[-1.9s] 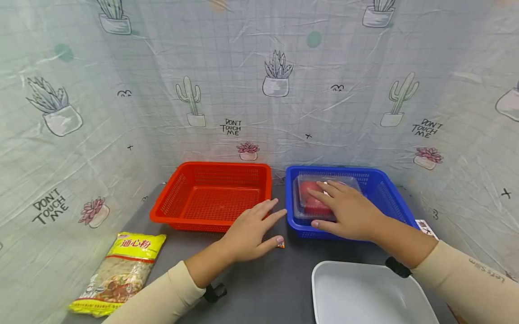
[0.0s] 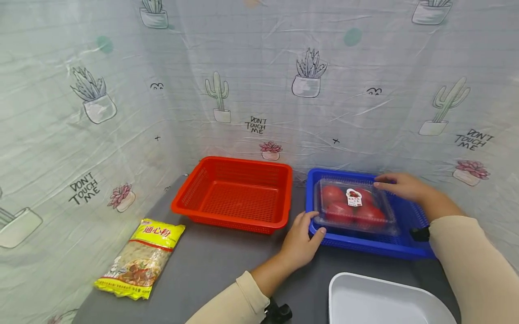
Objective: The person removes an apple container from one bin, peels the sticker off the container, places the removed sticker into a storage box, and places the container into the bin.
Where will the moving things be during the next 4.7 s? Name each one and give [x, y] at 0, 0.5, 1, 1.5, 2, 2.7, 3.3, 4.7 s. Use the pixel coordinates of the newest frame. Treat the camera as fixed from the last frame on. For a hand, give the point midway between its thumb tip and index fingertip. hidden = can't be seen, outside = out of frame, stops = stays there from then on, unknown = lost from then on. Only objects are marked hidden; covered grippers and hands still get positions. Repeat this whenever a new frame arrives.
clear plastic container of red apples: [354, 205] [356, 206] [357, 207] [358, 208] [359, 209] [362, 203] [374, 193] hidden
white sticker with red fruit picture: [354, 197] [354, 198] [354, 198] [354, 199] [354, 200] [356, 195] [371, 182] hidden
left hand: [321, 221] [321, 221] [322, 221] [321, 221] [322, 220] [321, 221] [321, 221] [269, 198]
right hand: [375, 183] [377, 189] [374, 194] [377, 188] [376, 185] [381, 184] [399, 173] unknown

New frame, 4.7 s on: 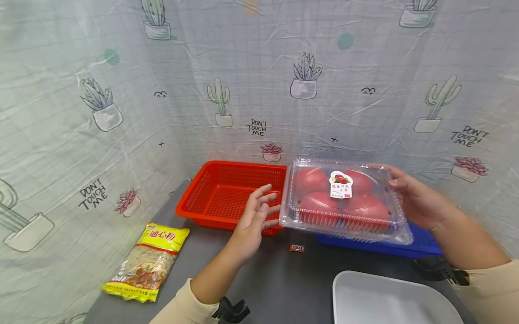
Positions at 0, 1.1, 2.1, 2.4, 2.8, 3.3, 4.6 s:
clear plastic container of red apples: hidden [229, 256] [218, 282] stops
white sticker with red fruit picture: hidden [230, 241] [217, 272] stops
left hand: [270, 196] [165, 236] [176, 252] [177, 253] [190, 256] [197, 264] [199, 265]

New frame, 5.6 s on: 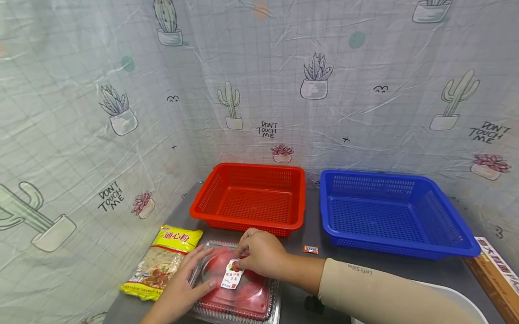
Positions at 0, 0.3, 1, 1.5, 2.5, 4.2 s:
white sticker with red fruit picture: [232, 274] [233, 275] [229, 267] [292, 281] hidden hidden
right hand: [234, 265] [236, 264] [234, 251] [290, 263] [402, 317] [388, 309]

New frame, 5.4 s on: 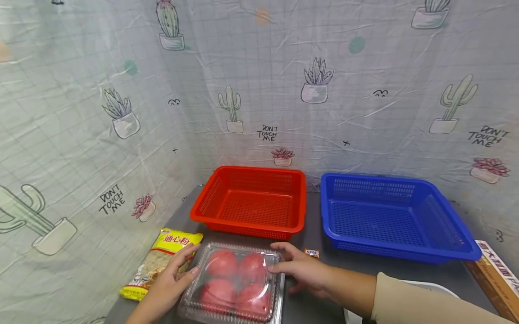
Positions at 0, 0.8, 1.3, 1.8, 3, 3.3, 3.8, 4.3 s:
clear plastic container of red apples: [235, 283] [234, 283] [232, 283] [236, 284] [247, 191] [246, 189] [242, 188] [244, 194]
left hand: [198, 258] [197, 260] [197, 258] [188, 228] [200, 213] stops
right hand: [269, 257] [262, 264] [261, 259] [265, 260] [282, 167] [272, 166] [266, 173] [266, 177]

